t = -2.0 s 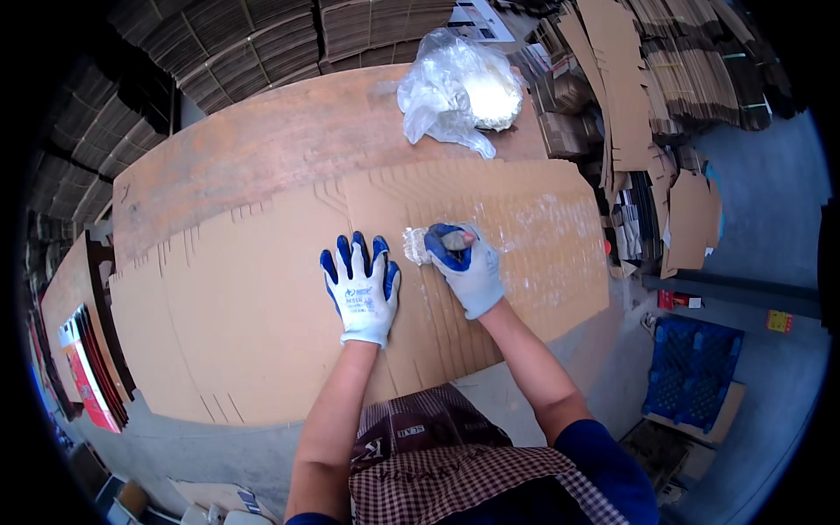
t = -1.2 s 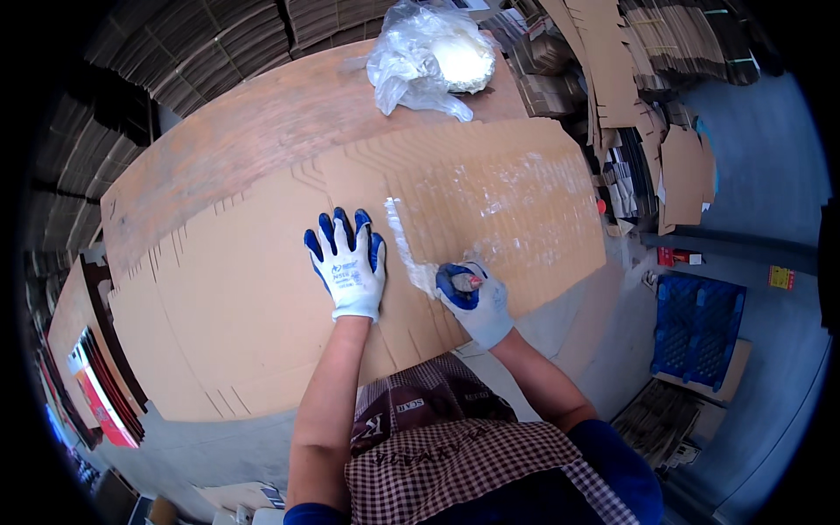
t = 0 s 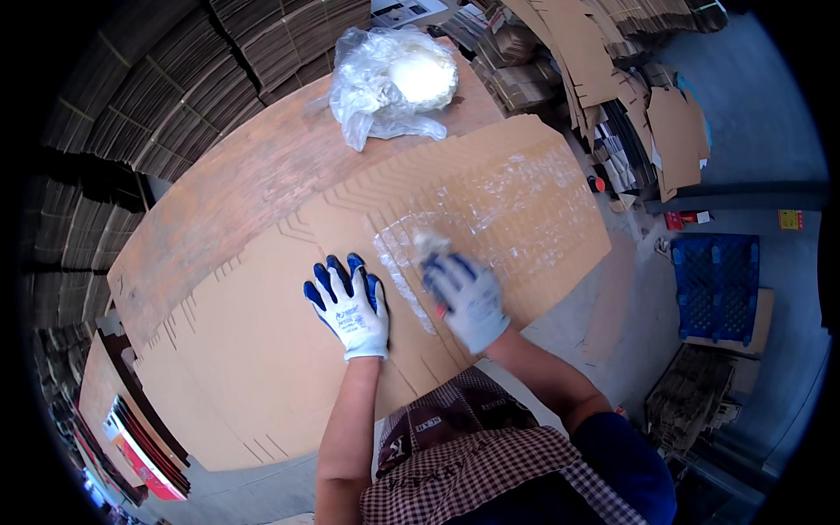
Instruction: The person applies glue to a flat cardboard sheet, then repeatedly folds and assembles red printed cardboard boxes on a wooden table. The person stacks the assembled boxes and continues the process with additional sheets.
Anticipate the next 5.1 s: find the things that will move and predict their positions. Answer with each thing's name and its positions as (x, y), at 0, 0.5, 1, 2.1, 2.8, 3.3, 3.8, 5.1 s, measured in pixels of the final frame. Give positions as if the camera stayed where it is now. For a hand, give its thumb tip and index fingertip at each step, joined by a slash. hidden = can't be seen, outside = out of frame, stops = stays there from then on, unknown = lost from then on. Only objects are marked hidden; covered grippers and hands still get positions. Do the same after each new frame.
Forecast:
glue brush: (432, 255) (444, 275) (478, 262) (499, 244) (538, 209) (546, 205) (481, 176) (412, 252)
right hand: (435, 299)/(427, 270) (456, 317)/(447, 292) (476, 307)/(468, 282) (500, 261)/(510, 241) (537, 236)/(541, 211) (544, 208)/(556, 199) (467, 174)/(487, 169) (404, 261)/(413, 242)

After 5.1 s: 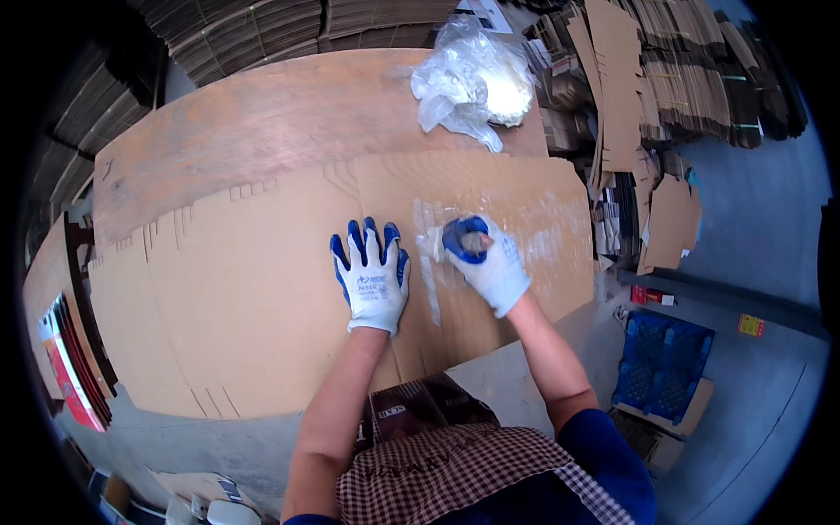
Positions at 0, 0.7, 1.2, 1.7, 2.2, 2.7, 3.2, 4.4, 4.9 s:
glue brush: (453, 241) (461, 332) hidden hidden hidden hidden hidden hidden hidden
red printed cardboard box blank: (247, 295) (247, 295) (247, 295) (247, 295) (247, 295) (247, 295) (235, 281) (101, 342) (103, 340)
stack of folded red boxes: (72, 367) (72, 367) (72, 367) (72, 367) (72, 367) (72, 367) (80, 349) hidden hidden
left hand: (402, 259)/(391, 229) (399, 253)/(388, 225) (393, 254)/(383, 230) (403, 266)/(382, 244) (296, 462)/(283, 451) (161, 450)/(149, 442) (75, 378)/(69, 378) (68, 363)/(60, 351) (81, 348)/(73, 326)
right hand: (443, 248)/(456, 233) (456, 341)/(464, 322) (480, 153)/(480, 140) (431, 139)/(425, 129) (317, 265)/(312, 238) (139, 373)/(122, 327) (155, 347)/(150, 321) (108, 385)/(116, 377) (109, 392)/(114, 382)

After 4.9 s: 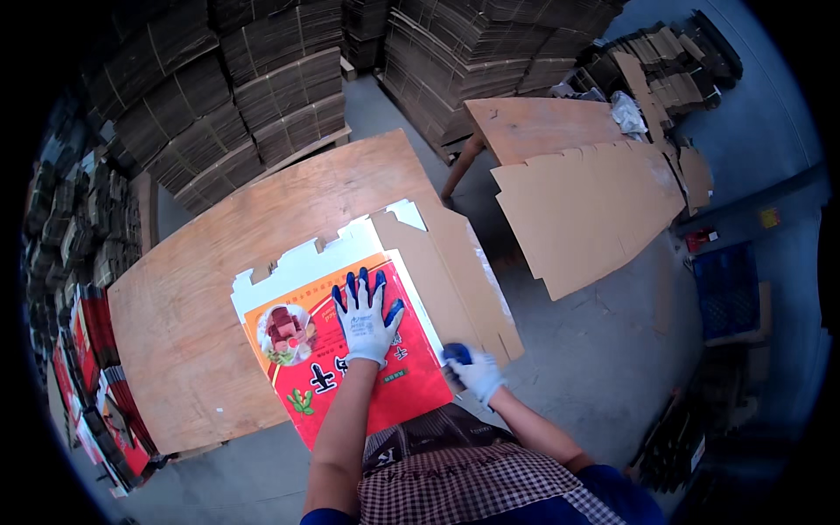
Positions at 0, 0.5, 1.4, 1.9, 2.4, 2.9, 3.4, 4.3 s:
red printed cardboard box blank: (374, 328) (357, 335) (357, 331) (362, 327) (367, 324) (364, 323) (367, 325) (253, 311)
red printed cardboard box blank: (584, 210) (584, 210) (584, 210) (584, 210) (584, 210) (575, 207) (583, 219) (362, 323)
left hand: (399, 307)/(379, 278) (402, 313)/(383, 287) (405, 315)/(386, 291) (395, 313)/(378, 285) (280, 357)/(254, 366) (324, 349)/(303, 328) (338, 336)/(317, 314) (295, 352)/(280, 331)
right hand: (453, 358)/(457, 343) (475, 289)/(464, 279) (395, 255)/(391, 234) (433, 344)/(437, 317) (435, 312)/(461, 283) (512, 266)/(537, 239) (611, 247)/(611, 209) (466, 306)/(469, 275)

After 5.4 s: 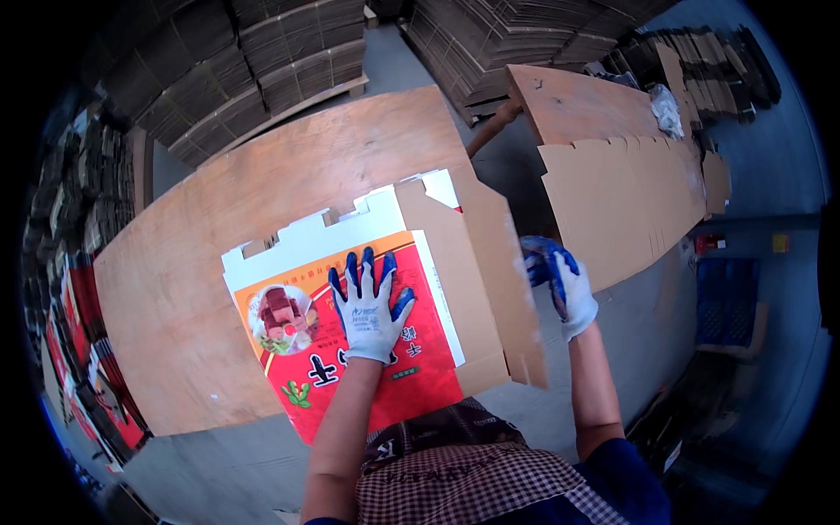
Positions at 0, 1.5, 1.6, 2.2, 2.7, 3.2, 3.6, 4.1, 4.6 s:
red printed cardboard box blank: (367, 315) (374, 315) (375, 313) (351, 338) (374, 314) (371, 302) (364, 312) (370, 320) (376, 304)
stack of folded red boxes: hidden hidden hidden (457, 285) (422, 242) hidden hidden hidden hidden
left hand: (407, 296)/(388, 261) (375, 296)/(343, 265) (357, 298)/(319, 272) (233, 361)/(222, 355) (262, 357)/(236, 354) (359, 324)/(330, 292) (364, 321)/(335, 290) (276, 335)/(250, 338) (322, 323)/(297, 298)
right hand: (546, 251)/(525, 244) (454, 340)/(470, 310) (460, 336)/(479, 306) (412, 333)/(439, 300) (454, 302)/(477, 275) (416, 292)/(428, 249) (384, 195)/(404, 155) (475, 293)/(500, 267) (521, 258)/(554, 234)

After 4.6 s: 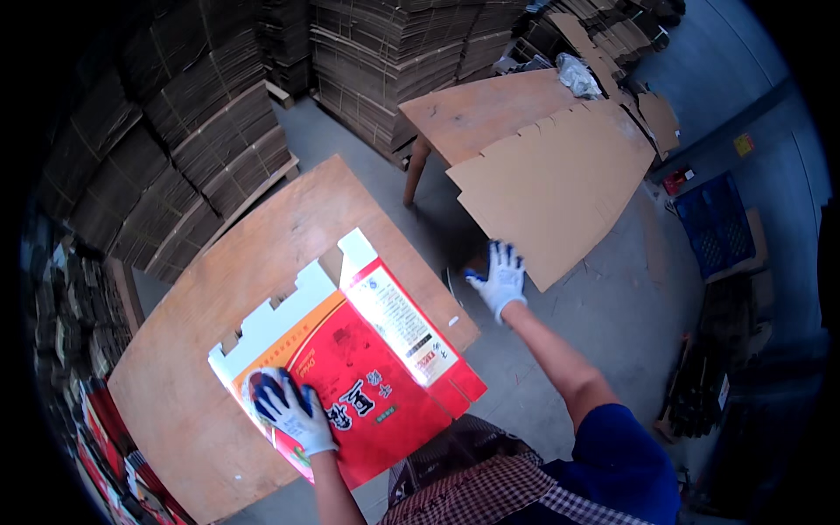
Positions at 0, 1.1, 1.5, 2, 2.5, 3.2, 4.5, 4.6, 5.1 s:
red printed cardboard box blank: (344, 365) (261, 417) hidden hidden hidden hidden hidden hidden hidden
red printed cardboard box blank: (545, 190) (355, 345) (334, 378) (341, 365) (324, 374) (324, 371) (340, 367) (335, 369) (251, 410)
red printed cardboard box blank: hidden (547, 190) (547, 190) (547, 190) (547, 190) (547, 190) (550, 199) (580, 194) (343, 377)
left hand: (304, 393)/(275, 377) (281, 404)/(279, 381) (236, 414)/(225, 400) (368, 332)/(343, 308) (368, 334)/(345, 312) (358, 336)/(337, 312) (381, 348)/(357, 323) (386, 345)/(364, 320) (281, 385)/(293, 362)
right hand: (465, 279)/(489, 244) (491, 309)/(480, 281) (410, 362)/(405, 341) (468, 291)/(470, 271) (359, 272)/(345, 248) (347, 288)/(341, 260) (590, 228)/(587, 186) (683, 223)/(675, 170) (438, 330)/(428, 296)

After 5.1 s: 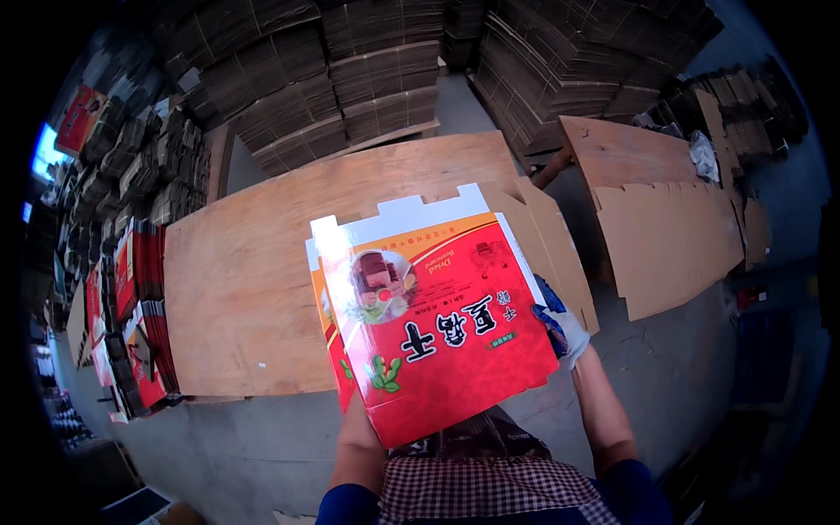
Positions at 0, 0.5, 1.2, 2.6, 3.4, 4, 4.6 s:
red printed cardboard box blank: (433, 315) (436, 317) (416, 305) (480, 304) hidden hidden (544, 283)
left hand: (366, 299)/(388, 284) (394, 298)/(379, 271) (468, 296)/(458, 270) (454, 281)/(437, 252) (660, 264)/(667, 248) (659, 267)/(667, 250) (644, 284)/(651, 259)
right hand: (540, 307)/(539, 278) (497, 351)/(506, 323) (499, 241)/(495, 220) (589, 357)/(602, 351) (683, 285)/(675, 285) (678, 290)/(676, 291) (660, 313)/(666, 320)

